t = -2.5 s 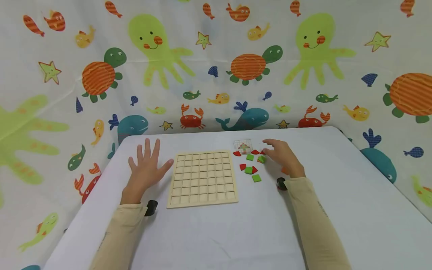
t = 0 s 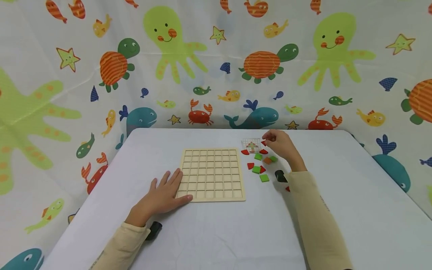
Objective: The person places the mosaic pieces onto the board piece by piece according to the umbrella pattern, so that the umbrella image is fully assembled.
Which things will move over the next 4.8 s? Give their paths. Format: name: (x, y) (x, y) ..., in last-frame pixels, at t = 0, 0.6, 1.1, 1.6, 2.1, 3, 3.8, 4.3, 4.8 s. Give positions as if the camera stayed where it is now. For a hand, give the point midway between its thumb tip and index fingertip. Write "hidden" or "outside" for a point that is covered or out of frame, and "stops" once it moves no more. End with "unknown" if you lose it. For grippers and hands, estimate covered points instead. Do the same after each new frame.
red triangle tile: (264, 143) (219, 150) (211, 159) stops
red quarter-circle tile: (263, 151) (263, 151) (263, 151) (263, 151) (263, 151) (263, 151) (263, 149) (248, 143) (223, 145)
right hand: (260, 141) (214, 147) (206, 157) (205, 158) (219, 143) (260, 143) (260, 148) (244, 141) (219, 144)

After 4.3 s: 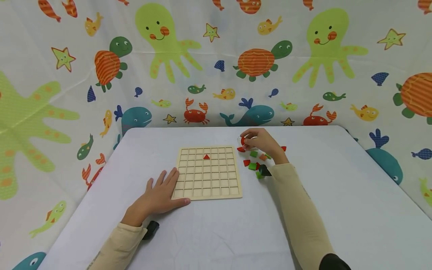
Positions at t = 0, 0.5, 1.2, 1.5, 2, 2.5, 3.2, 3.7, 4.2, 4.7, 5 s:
red quarter-circle tile: (243, 141) (217, 144) (198, 160) (198, 162) stops
right hand: (239, 139) (214, 143) (195, 158) (195, 160) (195, 162) (203, 155) (225, 139) (255, 136) (266, 151) (267, 158) (267, 157)

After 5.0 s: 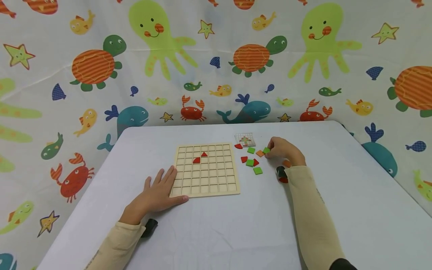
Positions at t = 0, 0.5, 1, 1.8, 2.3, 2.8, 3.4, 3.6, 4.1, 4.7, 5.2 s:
green square tile: (266, 151) (264, 151) (260, 147) (230, 140) (210, 152) (205, 159) stops
right hand: (264, 153) (265, 152) (259, 146) (228, 138) (207, 150) (202, 157) (201, 158) (202, 158) (215, 142) (258, 130) (275, 142)

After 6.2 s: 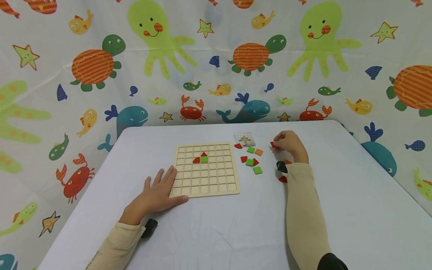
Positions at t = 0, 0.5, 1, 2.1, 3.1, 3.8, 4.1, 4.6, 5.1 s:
red quarter-circle tile: (273, 144) (256, 138) (237, 141) (213, 158) stops
red quarter-circle tile: (244, 159) (244, 159) (244, 159) (244, 159) (244, 159) (244, 159) (244, 159) (241, 158) (232, 155)
right hand: (271, 143) (252, 137) (234, 140) (210, 157) (206, 160) (227, 143) (239, 152) (238, 160) (226, 154)

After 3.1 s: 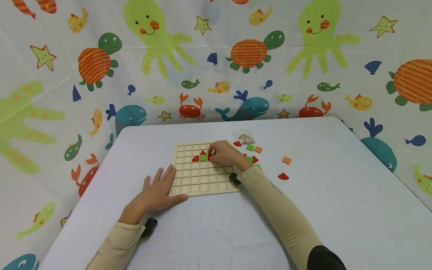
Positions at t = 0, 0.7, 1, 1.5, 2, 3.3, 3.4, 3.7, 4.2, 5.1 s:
red quarter-circle tile: (243, 157) (243, 157) (243, 157) (241, 156) (231, 153) (185, 162) (185, 164) stops
right hand: (205, 158) (227, 141) (239, 149) (237, 158) (225, 152) (182, 161) (182, 161) (182, 164) (181, 162) (221, 137)

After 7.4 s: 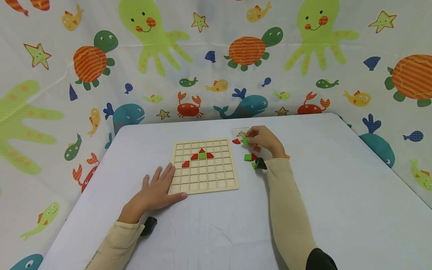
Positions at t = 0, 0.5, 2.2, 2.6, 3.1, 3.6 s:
green square tile: (245, 140) (238, 140) (200, 152) (195, 157) (194, 162) (193, 163)
right hand: (243, 138) (235, 137) (196, 150) (192, 156) (191, 160) (191, 162)

